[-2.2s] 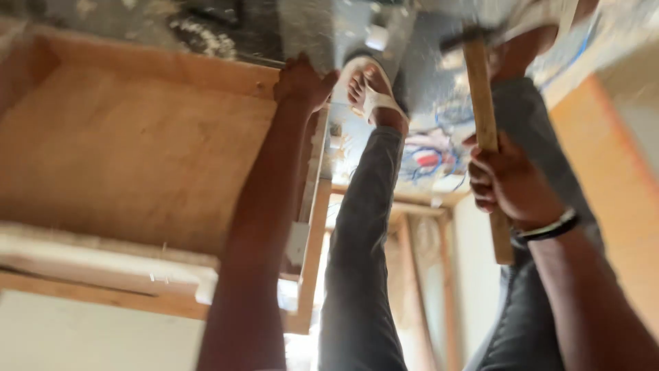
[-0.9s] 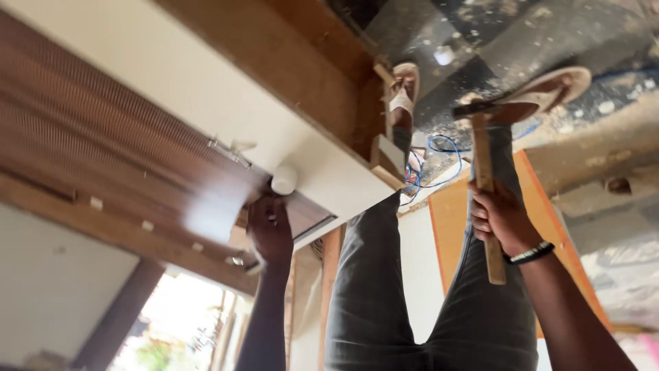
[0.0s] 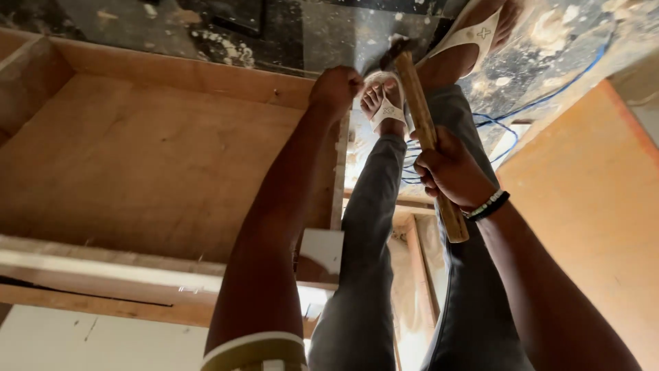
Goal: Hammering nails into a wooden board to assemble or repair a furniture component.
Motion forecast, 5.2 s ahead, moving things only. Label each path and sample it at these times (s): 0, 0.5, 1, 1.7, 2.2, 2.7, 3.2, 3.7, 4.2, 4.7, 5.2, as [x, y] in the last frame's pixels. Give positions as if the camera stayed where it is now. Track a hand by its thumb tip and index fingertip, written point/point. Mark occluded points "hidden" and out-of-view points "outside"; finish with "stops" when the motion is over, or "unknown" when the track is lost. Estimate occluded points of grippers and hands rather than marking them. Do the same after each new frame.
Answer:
wooden-handled hammer: [427, 136] [408, 129] [395, 115] [386, 119] [395, 118] [414, 91] [426, 97] [387, 145] [399, 144] [439, 90] [397, 141]
left hand: [359, 86]/[359, 85] [349, 96]/[349, 90] [348, 98]/[348, 95] [347, 100]/[348, 96] [339, 87]/[337, 79] [335, 95]/[336, 111] [338, 97]/[333, 110] [341, 96]/[335, 110] [340, 95]/[336, 108] stops
right hand: [420, 159]/[412, 139] [409, 151]/[397, 140] [390, 130]/[388, 124] [387, 135]/[390, 137] [392, 139]/[392, 139] [402, 105]/[405, 109] [396, 110]/[401, 109] [386, 161]/[389, 161] [399, 154]/[400, 151] [422, 115]/[425, 110] [392, 142]/[398, 148]

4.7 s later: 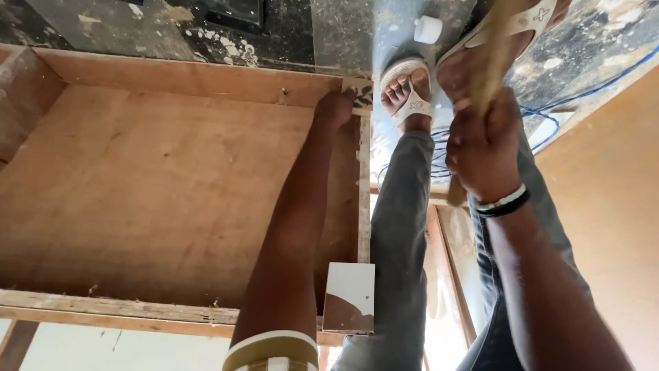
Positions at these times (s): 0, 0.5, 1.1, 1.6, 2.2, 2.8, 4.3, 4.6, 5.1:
wooden-handled hammer: [484, 88] [429, 149] [436, 104] [465, 97] [456, 94] [468, 126] [497, 130] [502, 143] [658, 313]
left hand: [353, 91]/[349, 104] [355, 87]/[348, 101] [350, 95]/[348, 106] [351, 97]/[348, 105] [348, 96]/[349, 106] [351, 93]/[349, 108] [370, 103]/[334, 90] [381, 95]/[326, 73] [333, 327]/[290, 265]
right hand: [463, 120]/[464, 112] [424, 152]/[430, 157] [431, 130]/[437, 137] [452, 132]/[454, 134] [446, 129]/[447, 133] [456, 146]/[452, 150] [491, 150]/[473, 147] [497, 162]/[478, 155] [641, 332]/[623, 319]

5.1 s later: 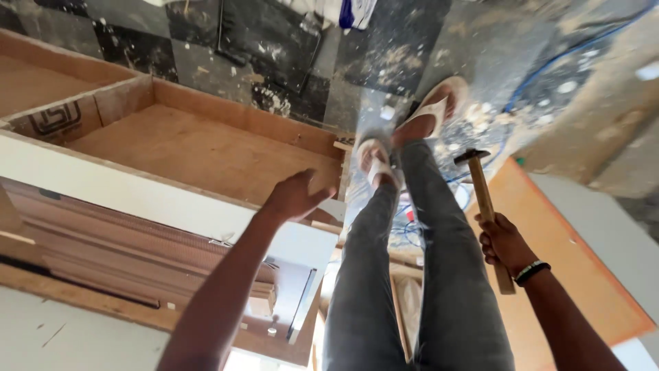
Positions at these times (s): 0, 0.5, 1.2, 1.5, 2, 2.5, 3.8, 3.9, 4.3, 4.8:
wooden-handled hammer: [487, 211] [549, 300] [645, 364] outside [477, 280] outside outside outside outside [279, 143]
small square plywood block: [262, 295] [260, 296] [259, 297] [266, 285] outside outside [170, 112] [194, 44] outside [277, 229]
small square plywood block: hidden hidden hidden hidden hidden hidden hidden [300, 86] outside [260, 203]
left hand: [330, 191]/[309, 169] [364, 230]/[340, 208] [277, 284]/[255, 290] [280, 266]/[271, 276] [324, 339]/[315, 289] [244, 366]/[295, 309] [278, 247]/[283, 246] [281, 248]/[286, 248] [281, 259]/[294, 262] [276, 282]/[289, 275]
right hand: [482, 222]/[477, 223] [566, 335]/[552, 326] outside outside [490, 365]/[499, 273] outside/[245, 362] [265, 39]/outside outside outside [285, 186]/[287, 134]

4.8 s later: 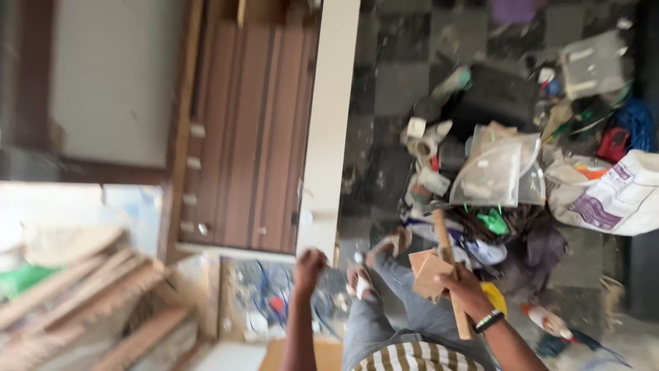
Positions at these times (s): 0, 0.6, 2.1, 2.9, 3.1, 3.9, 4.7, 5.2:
wooden-handled hammer: [450, 268] [467, 200] outside outside outside outside [419, 2] [415, 0]
small square plywood block: [432, 278] [443, 213] outside outside outside outside [398, 7] outside
small square plywood block: [421, 261] [422, 197] hidden hidden hidden outside stops
left hand: [317, 250]/[322, 257] [380, 205]/[388, 208] outside outside outside outside [399, 11]/[397, 15] outside/[398, 1]
right hand: [442, 275]/[444, 264] [451, 210]/[445, 205] outside outside outside outside [415, 1]/[413, 6] outside/[410, 4]

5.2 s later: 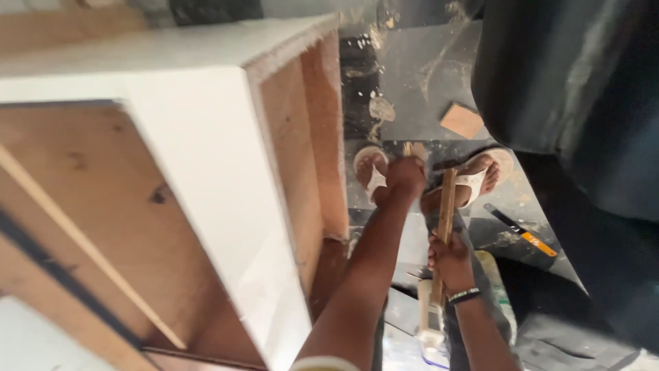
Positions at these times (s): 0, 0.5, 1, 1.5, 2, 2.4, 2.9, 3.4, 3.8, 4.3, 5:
wooden-handled hammer: [444, 229] [436, 238] [396, 164] [353, 125] [350, 124] [348, 122] [351, 112] [348, 118] [353, 124] [386, 193] [417, 278]
small square plywood block: [413, 155] [394, 224] [334, 177] [302, 124] [301, 128] [299, 120] [298, 123] [300, 130] [299, 132] [299, 135] [293, 143]
thin metal nail: hidden hidden hidden hidden hidden [326, 68] [329, 90] [325, 111] [323, 111] [328, 117] [326, 123]
left hand: [418, 163]/[418, 162] [407, 274]/[411, 265] [356, 243]/[354, 226] [309, 49]/[323, 54] [312, 77]/[319, 77] [316, 67]/[316, 61] [318, 96]/[317, 98] [320, 112]/[318, 110] [319, 117]/[318, 112] [321, 119]/[321, 118] [316, 119]/[315, 126]
right hand: [432, 240]/[433, 237] [422, 257]/[412, 238] [369, 185]/[363, 177] [325, 133]/[326, 131] [322, 134]/[324, 131] [319, 135]/[322, 129] [319, 127]/[323, 123] [317, 134]/[322, 127] [324, 141]/[333, 131] [360, 217]/[361, 210] [401, 339]/[388, 296]

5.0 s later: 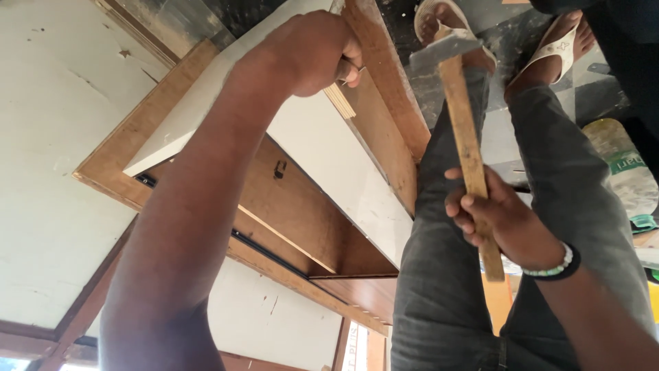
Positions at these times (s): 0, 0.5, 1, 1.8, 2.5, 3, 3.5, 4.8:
wooden-handled hammer: [470, 155] [442, 169] [453, 151] [415, 164] [427, 94] [373, 48] [372, 51] [367, 50]
small square plywood block: [341, 95] [340, 94] [340, 93] [341, 95] [339, 87] [332, 83] stops
left hand: [350, 72]/[351, 76] [353, 65]/[354, 72] [354, 69]/[353, 71] [349, 76]/[350, 74] [342, 85]/[327, 42] [358, 105]/[303, 43] stops
right hand: [466, 200]/[451, 175] [439, 211]/[424, 190] [434, 191]/[427, 175] [425, 202]/[417, 186] [404, 127]/[410, 119] [347, 76]/[354, 64] [346, 70]/[353, 60] [349, 73]/[351, 57]

